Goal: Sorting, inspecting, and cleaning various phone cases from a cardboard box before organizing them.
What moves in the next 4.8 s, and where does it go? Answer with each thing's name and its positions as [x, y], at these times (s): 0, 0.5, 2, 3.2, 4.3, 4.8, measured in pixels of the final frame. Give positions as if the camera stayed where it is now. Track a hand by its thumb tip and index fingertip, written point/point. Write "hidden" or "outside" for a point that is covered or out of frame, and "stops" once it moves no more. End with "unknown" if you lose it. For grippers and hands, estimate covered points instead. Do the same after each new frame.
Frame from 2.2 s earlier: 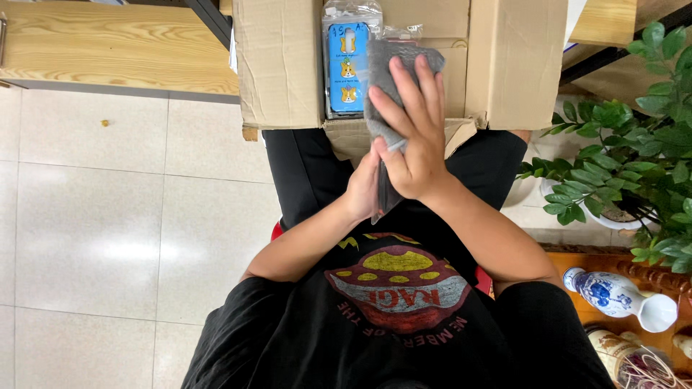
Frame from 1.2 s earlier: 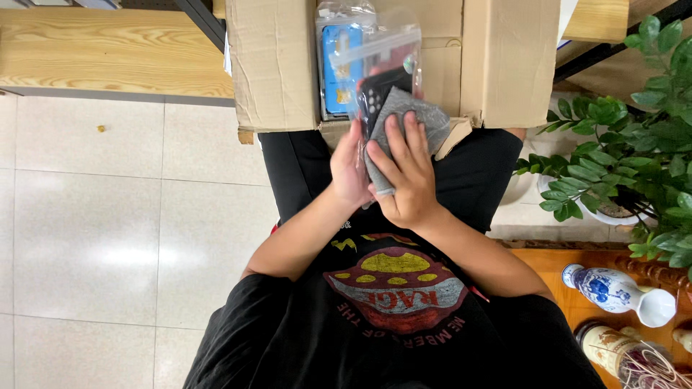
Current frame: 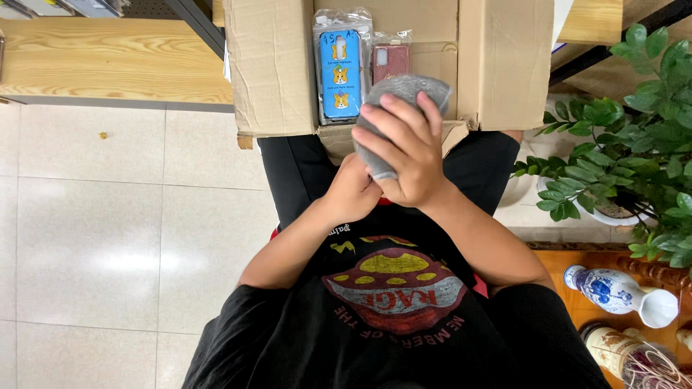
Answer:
gray cleaning cloth: [402, 113] [452, 101] [430, 141] [378, 136] [405, 119] [393, 117]
black phone case in clear bag: [383, 154] [380, 155] [354, 123] [392, 109] [385, 114] [372, 162]
left hand: [381, 170]/[391, 154] [375, 164]/[376, 101] [348, 127]/[363, 106] [330, 143]/[369, 114] [350, 159]/[360, 108] [363, 146]/[369, 102]
right hand: [367, 173]/[352, 133] [454, 128]/[440, 88] [444, 177]/[433, 131] [350, 192]/[332, 154] [362, 182]/[358, 136] [386, 166]/[377, 120]

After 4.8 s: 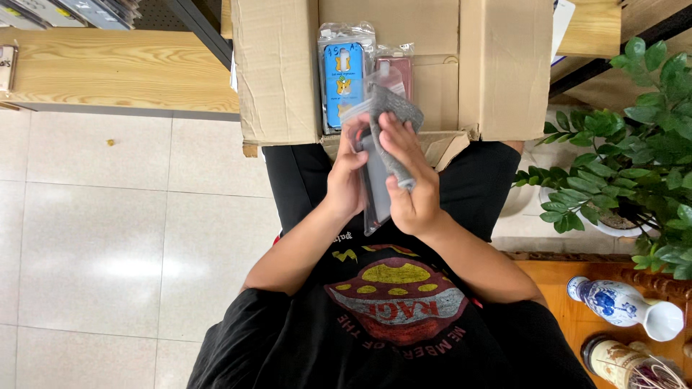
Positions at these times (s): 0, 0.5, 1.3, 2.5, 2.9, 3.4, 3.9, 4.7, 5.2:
gray cleaning cloth: [395, 130] [402, 132] [389, 159] [383, 186] [379, 184] [377, 184] [378, 190] [442, 132] [435, 147]
black phone case in clear bag: [374, 173] [381, 203] [388, 195] [331, 116] [329, 107] [387, 103] [339, 125] [378, 16] [378, 16]
left hand: [366, 158]/[372, 114] [374, 191]/[381, 145] [383, 192]/[392, 141] [324, 60]/[402, 22] [310, 47]/[416, 31] [371, 100]/[350, 92] [317, 116]/[348, 109] [362, 114]/[362, 91] [381, 129]/[382, 112]
right hand: [388, 178]/[380, 133] [375, 176]/[365, 132] [399, 138]/[385, 111] [399, 158]/[387, 154] [399, 158]/[389, 150] [402, 156]/[386, 159] [391, 172]/[376, 183] [435, 95]/[431, 112] [417, 115]/[417, 123]

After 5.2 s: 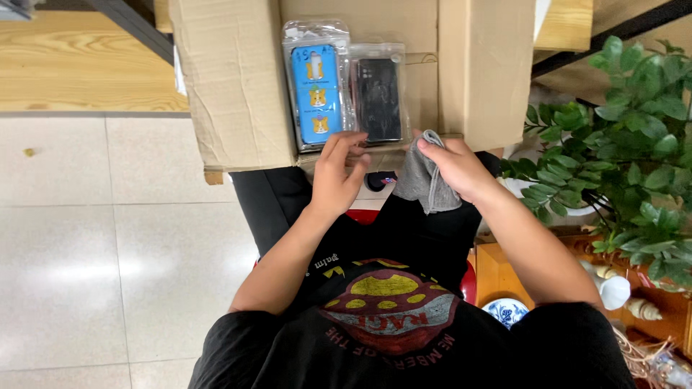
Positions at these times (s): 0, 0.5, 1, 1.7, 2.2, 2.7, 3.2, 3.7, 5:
gray cleaning cloth: [426, 175] [606, 69] [569, 26] [578, 13] stops
black phone case in clear bag: [378, 99] [442, 69] [430, 49] [390, 79] [375, 89] [420, 107] [443, 126] [478, 148] [405, 252]
bagged case stack with pink case: [355, 97] hidden hidden hidden hidden [379, 92] [394, 102] [394, 111] [348, 162]
left hand: [367, 156]/[367, 137] [405, 139]/[411, 120] [399, 136]/[395, 115] [381, 152]/[391, 146] [384, 150]/[392, 149] [383, 163]/[391, 163] [387, 164]/[393, 167] [374, 168]/[380, 163] [364, 184]/[359, 136]
right hand: [407, 142]/[404, 146] [659, 41]/[635, 52] [594, 27]/[593, 24] [372, 91]/[396, 67] [366, 82]/[378, 79] [409, 82]/[415, 74] [420, 94]/[424, 91] [431, 108]/[434, 101] [366, 192]/[373, 150]

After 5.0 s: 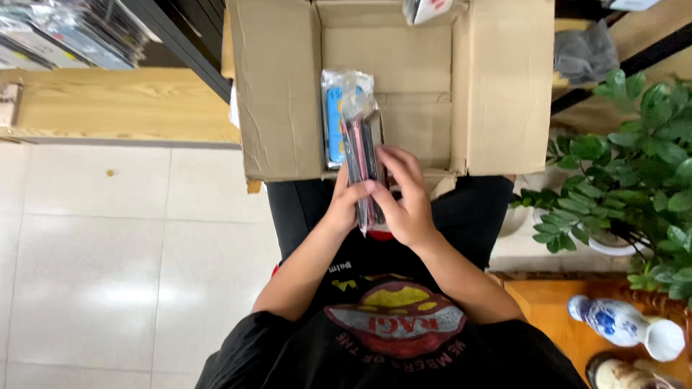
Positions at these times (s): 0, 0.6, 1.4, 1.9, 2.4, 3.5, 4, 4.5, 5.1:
black phone case in clear bag: [370, 168] [380, 156] [391, 159] [409, 153] [393, 157] [381, 165] [382, 162] [390, 173] [409, 190]
bagged case stack with pink case: [359, 162] [371, 153] [381, 153] [386, 153] [370, 154] hidden hidden [367, 173] [382, 189]
left hand: [373, 183]/[372, 145] [378, 173]/[351, 124] [364, 172]/[339, 127] [252, 99]/[248, 97] [275, 69]/[272, 71] [242, 70]/[245, 75] [236, 61]/[241, 66] [204, 77]/[199, 83] [371, 184]/[359, 185]
right hand: [370, 181]/[377, 145] [376, 190]/[391, 154] [392, 186]/[409, 149] [414, 173]/[419, 146] [400, 178]/[402, 150] [391, 183]/[390, 157] [392, 181]/[391, 154] [401, 194]/[393, 163] [408, 197]/[401, 168]

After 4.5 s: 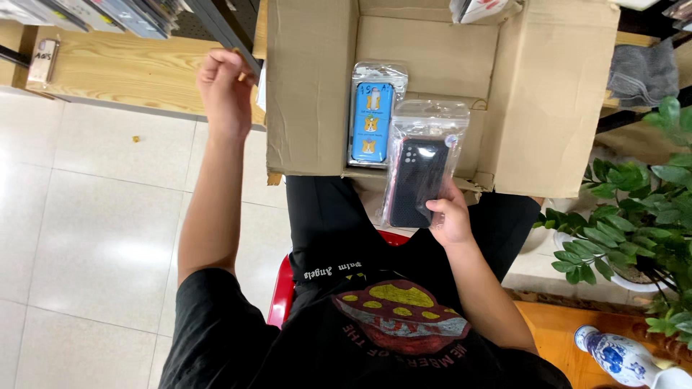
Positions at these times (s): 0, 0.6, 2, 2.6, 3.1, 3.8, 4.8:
black phone case in clear bag: [418, 182] [437, 203] [429, 215] [397, 249] [388, 188] [368, 198] [462, 130]
bagged case stack with pink case: [395, 178] [410, 200] hidden hidden hidden [358, 198] hidden
yellow rubber band: hidden hidden [375, 192] [387, 187] [395, 184] [361, 198] [463, 125]
left hand: [244, 63]/[239, 70] [400, 194]/[387, 193] [392, 228]/[375, 158] [405, 213]/[415, 222] [381, 183]/[378, 170] [346, 169]/[395, 156] [402, 168]/[398, 148]
right hand: [428, 205]/[423, 171] [436, 211]/[432, 180] [423, 223]/[434, 187] [385, 234]/[390, 217] [401, 198]/[404, 175] [388, 252]/[389, 224] [446, 140]/[462, 126]

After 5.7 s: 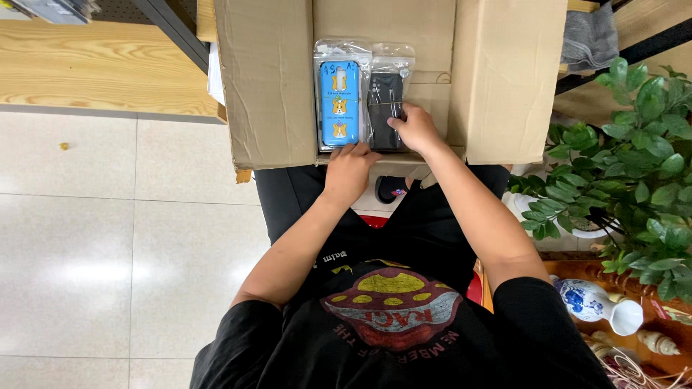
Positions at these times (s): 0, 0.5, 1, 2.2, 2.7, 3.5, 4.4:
left hand: [366, 163]/[377, 160] [367, 165]/[377, 160] [351, 91]/[346, 118] outside outside [333, 20]/outside [193, 71]/[192, 70]
right hand: [387, 120]/[394, 118] [392, 129]/[399, 122] [411, 138]/[420, 152] [424, 134]/[391, 119] [414, 123]/[381, 123] [383, 135]/[372, 131] [368, 136]/[365, 134]

